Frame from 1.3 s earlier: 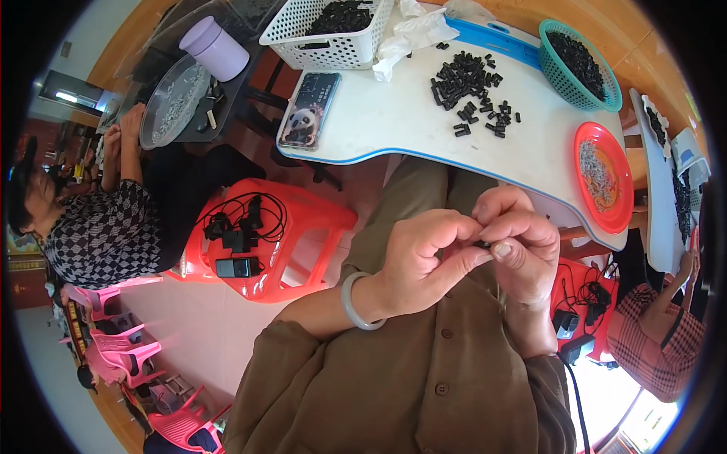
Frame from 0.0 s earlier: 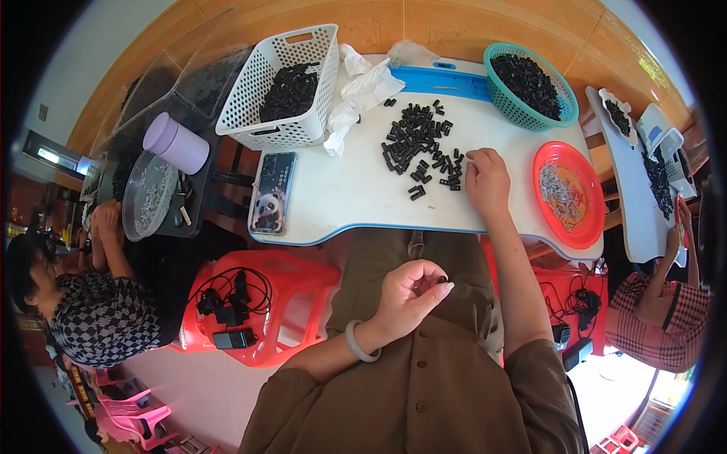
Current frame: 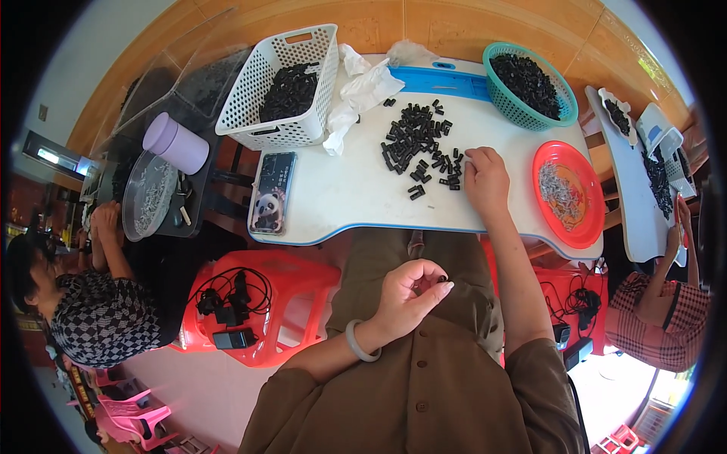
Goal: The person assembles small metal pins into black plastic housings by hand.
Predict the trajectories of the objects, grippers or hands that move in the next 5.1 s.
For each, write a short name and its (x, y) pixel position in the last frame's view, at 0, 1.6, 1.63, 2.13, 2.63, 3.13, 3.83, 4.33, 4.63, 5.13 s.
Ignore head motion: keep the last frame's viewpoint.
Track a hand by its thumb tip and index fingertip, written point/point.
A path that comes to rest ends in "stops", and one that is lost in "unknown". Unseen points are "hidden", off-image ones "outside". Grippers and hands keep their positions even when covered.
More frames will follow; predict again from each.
black plastic housing: (442, 279) (450, 350) (449, 349) (445, 340) (442, 344) (452, 354) (456, 354) (440, 334) (438, 331) (433, 324)
small black plastic insert: hidden (462, 347) (460, 347) (446, 341) hidden hidden hidden (444, 328) (441, 323) (436, 316)
left hand: (447, 288)/(443, 282) (443, 365)/(460, 338) (442, 364)/(459, 338) (439, 351)/(454, 341) (436, 345)/(455, 345) (444, 351)/(462, 353) (443, 354)/(465, 356) (441, 341)/(449, 333) (435, 340)/(438, 334) (434, 332)/(433, 321)
right hand: (470, 166)/(468, 158) (477, 349)/(471, 338) (476, 348)/(469, 338) (460, 340)/(452, 337) (451, 346)/(445, 342) (463, 355)/(457, 350) (465, 360)/(463, 351) (451, 329)/(449, 328) (443, 339)/(443, 336) (448, 328)/(439, 315)

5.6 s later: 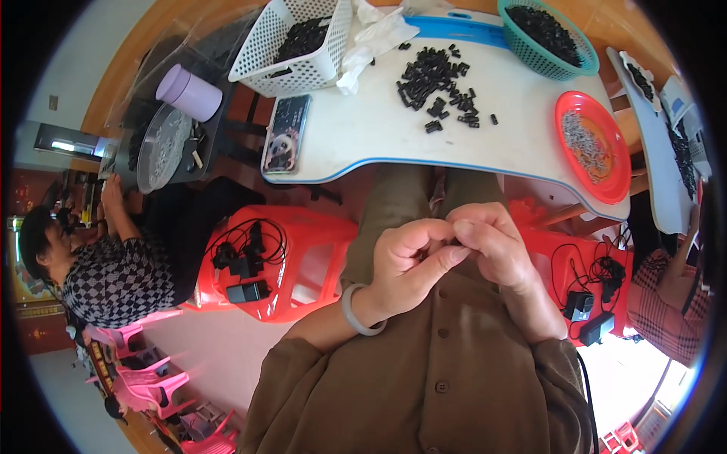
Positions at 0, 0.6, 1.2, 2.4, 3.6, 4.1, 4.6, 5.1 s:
left hand: (457, 254)/(458, 240) (450, 248)/(453, 238) (431, 191)/(431, 183) (429, 133)/(429, 122) (408, 116)/(411, 113) (417, 122)/(418, 112) (422, 126)/(421, 117) (423, 127)/(420, 120)
right hand: (458, 231)/(452, 249) (442, 233)/(441, 249) (453, 191)/(457, 212) (423, 198)/(437, 204) outside (498, 144)/(500, 140) (590, 168)/(593, 167) (599, 180)/(603, 177)

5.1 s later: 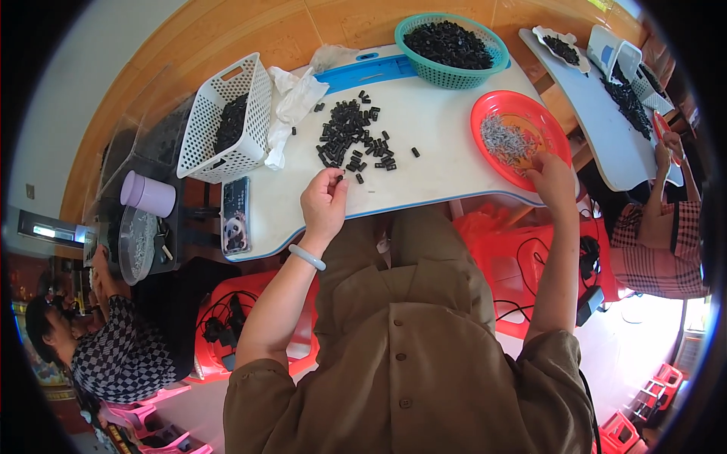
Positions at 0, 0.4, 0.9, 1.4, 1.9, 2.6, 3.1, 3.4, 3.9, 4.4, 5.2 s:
black plastic housing: (338, 178) (338, 179) (339, 184) (405, 269) (387, 286) (388, 285) (388, 277) (374, 267) (380, 245) (381, 240) (375, 247)
small metal spring pin: hidden hidden hidden (425, 255) (418, 268) (409, 276) (395, 274) hidden hidden hidden hidden
left hand: (344, 184)/(340, 177) (344, 184)/(340, 178) (346, 189)/(340, 181) (403, 285)/(398, 258) (377, 298)/(397, 281) (376, 299)/(380, 280) (387, 290)/(376, 270) (376, 278)/(370, 261) (382, 256)/(385, 234) (383, 249)/(384, 233) (376, 256)/(378, 241)
right hand: (532, 170)/(536, 166) (525, 169)/(525, 164) (523, 161)/(523, 156) (433, 256)/(431, 244) (423, 275)/(425, 261) (415, 281)/(416, 270) (399, 279)/(399, 274) (392, 279)/(377, 269) (411, 196)/(407, 184) (468, 132)/(463, 105) (448, 138)/(448, 132)

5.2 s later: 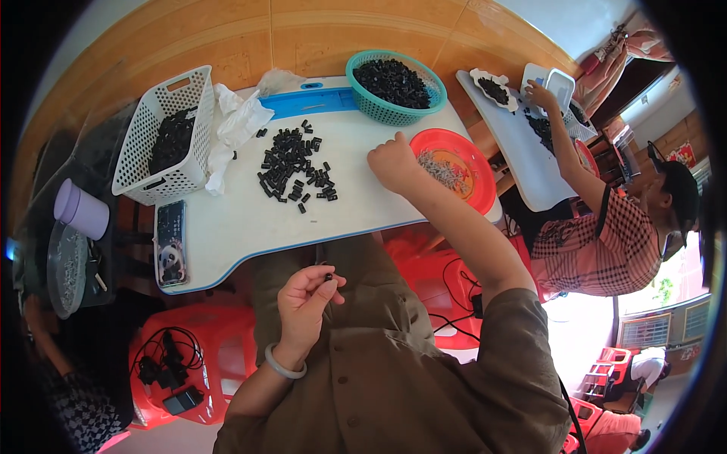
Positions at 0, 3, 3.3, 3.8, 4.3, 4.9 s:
right hand: (384, 170)/(383, 165) (329, 203)/(325, 197) (308, 213)/(307, 205) (313, 209)/(308, 206) (327, 169)/(320, 167) (319, 163)/(312, 159)

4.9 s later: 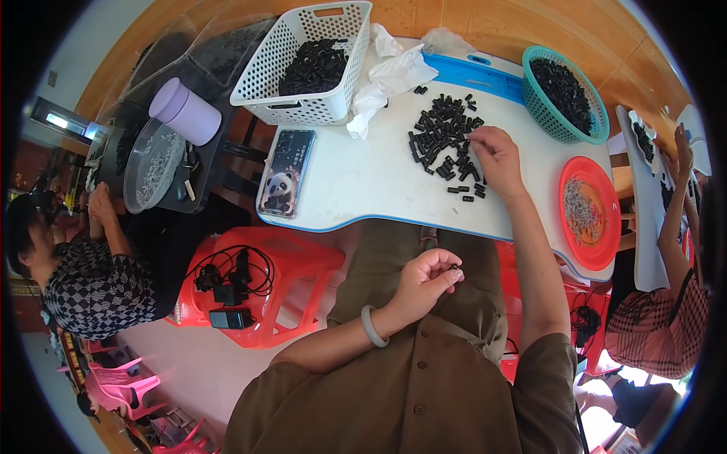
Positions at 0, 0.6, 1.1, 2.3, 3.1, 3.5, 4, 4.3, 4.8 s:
black plastic housing: (454, 268) (457, 263) hidden (460, 257) (462, 259) (461, 279) (462, 353) (454, 364) (443, 385)
small black plastic insert: hidden hidden hidden hidden hidden hidden (487, 356) (472, 375) (449, 394)
right hand: (476, 146)/(471, 139) (474, 162)/(470, 155) (472, 168)/(469, 163) (468, 167)/(462, 157) (474, 155)/(470, 146) (500, 212)/(504, 197) (496, 366)/(497, 348) (482, 384)/(480, 366) (462, 403)/(461, 390)

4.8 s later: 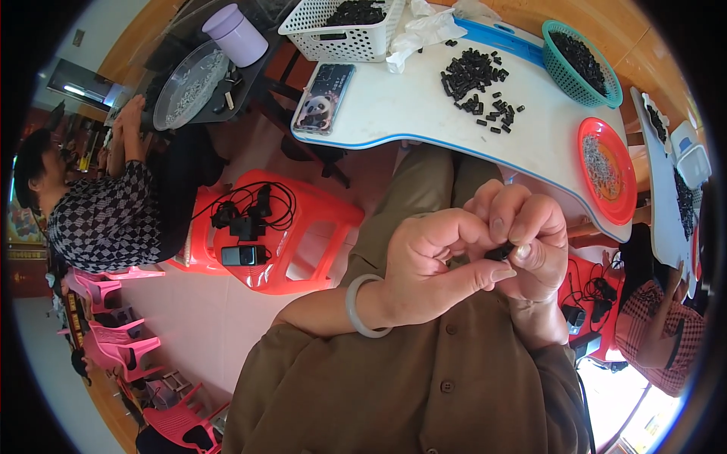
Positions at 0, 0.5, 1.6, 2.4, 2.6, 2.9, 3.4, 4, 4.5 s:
black plastic housing: (495, 254) (494, 248) (499, 218) (499, 225) (497, 218) (491, 216) (488, 207) stops
small black plastic insert: (508, 247) (503, 241) (505, 213) (508, 219) (507, 212) (502, 210) (498, 203) stops
left hand: (496, 279)/(492, 254) (494, 266)/(491, 248) (499, 231)/(500, 222) (502, 239)/(498, 231) (501, 234)/(488, 231) (495, 230)/(489, 216) (491, 224)/(487, 210) (491, 214)/(479, 211) (492, 219)/(479, 215)
right hand: (524, 257)/(520, 244) (518, 249)/(512, 240) (517, 216)/(514, 211) (524, 227)/(516, 218) (529, 220)/(510, 206) (536, 186)/(503, 203) (513, 206)/(499, 191) (495, 207)/(495, 192) (496, 206)/(493, 192)

